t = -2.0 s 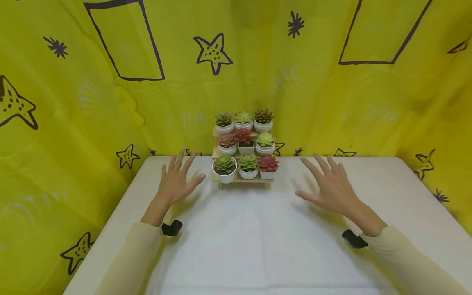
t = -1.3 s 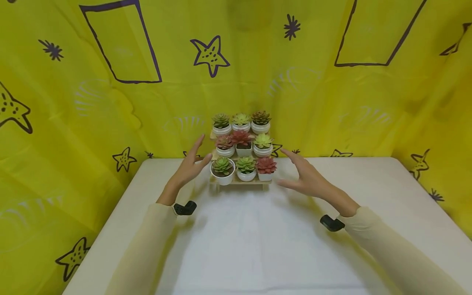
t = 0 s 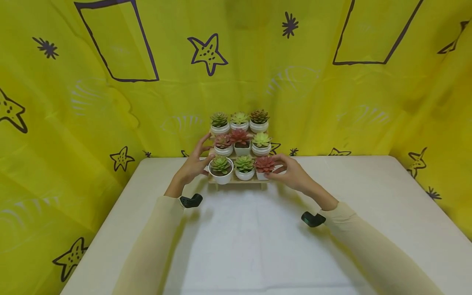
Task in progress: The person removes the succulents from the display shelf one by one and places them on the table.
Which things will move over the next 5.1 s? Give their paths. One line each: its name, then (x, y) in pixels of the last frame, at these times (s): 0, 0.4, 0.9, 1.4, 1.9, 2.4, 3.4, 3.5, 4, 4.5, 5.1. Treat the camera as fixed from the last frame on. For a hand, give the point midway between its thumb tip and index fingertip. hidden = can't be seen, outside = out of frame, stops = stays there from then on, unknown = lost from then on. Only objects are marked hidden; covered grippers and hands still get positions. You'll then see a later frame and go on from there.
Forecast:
red succulent in square white pot: (265, 167) (264, 168) (265, 167) (277, 163) (288, 157) (289, 157) (284, 163) stops
right hand: (271, 168) (271, 168) (271, 168) (284, 164) (295, 158) (295, 157) (290, 164) stops

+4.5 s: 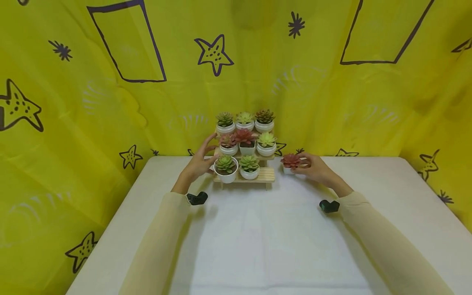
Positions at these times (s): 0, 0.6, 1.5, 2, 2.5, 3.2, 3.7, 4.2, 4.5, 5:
right hand: (296, 165) (297, 164) (303, 158) (302, 157) (289, 161) (265, 168) (258, 169) stops

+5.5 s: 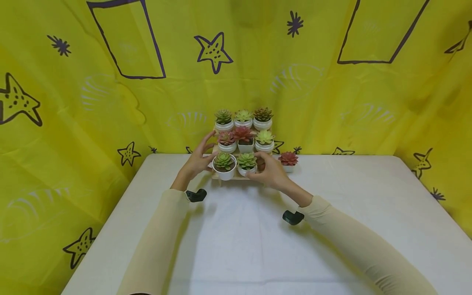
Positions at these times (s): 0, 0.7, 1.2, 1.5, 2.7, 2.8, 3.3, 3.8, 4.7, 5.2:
green succulent in small round white pot: (247, 165) (248, 165) (256, 165) (265, 166) (303, 152) (305, 152) (311, 151) (313, 154) (312, 162) (314, 162)
right hand: (253, 165) (255, 165) (262, 167) (272, 167) (309, 154) (310, 153) (317, 152) (320, 154) (318, 162) (320, 162)

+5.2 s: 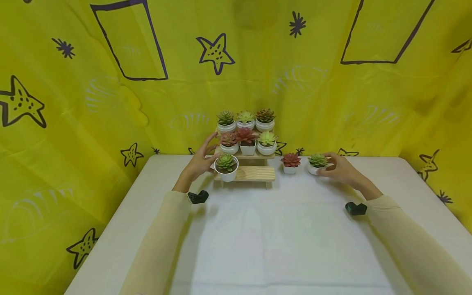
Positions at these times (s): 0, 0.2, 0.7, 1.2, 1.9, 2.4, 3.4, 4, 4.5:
right hand: (323, 164) (323, 164) (323, 164) (322, 163) (325, 156) (320, 153) (283, 153) (257, 161) (241, 165)

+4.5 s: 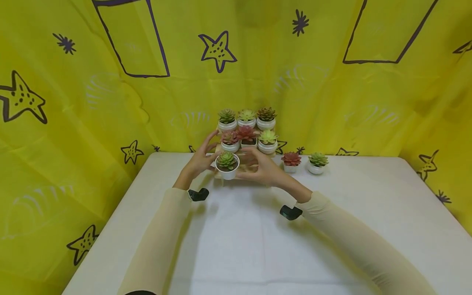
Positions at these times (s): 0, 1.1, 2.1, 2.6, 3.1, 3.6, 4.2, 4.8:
green succulent in wide-rimmed white pot: (227, 165) (227, 164) (227, 164) (230, 164) (233, 166) (247, 164) (282, 156) (315, 149)
right hand: (242, 163) (234, 165) (233, 165) (236, 165) (240, 166) (254, 164) (289, 158) (323, 148)

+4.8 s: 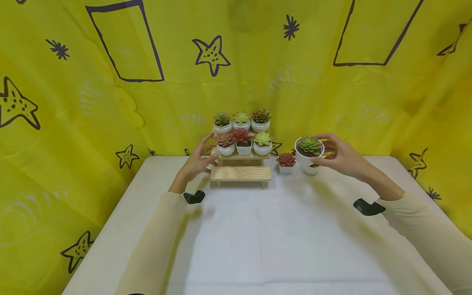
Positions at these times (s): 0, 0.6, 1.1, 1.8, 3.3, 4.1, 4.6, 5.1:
green succulent in wide-rimmed white pot: (309, 149) (329, 144) (339, 148) (337, 158) (338, 162) (337, 166) stops
right hand: (317, 148) (338, 144) (347, 148) (346, 157) (347, 160) (352, 154) (346, 149) (325, 142)

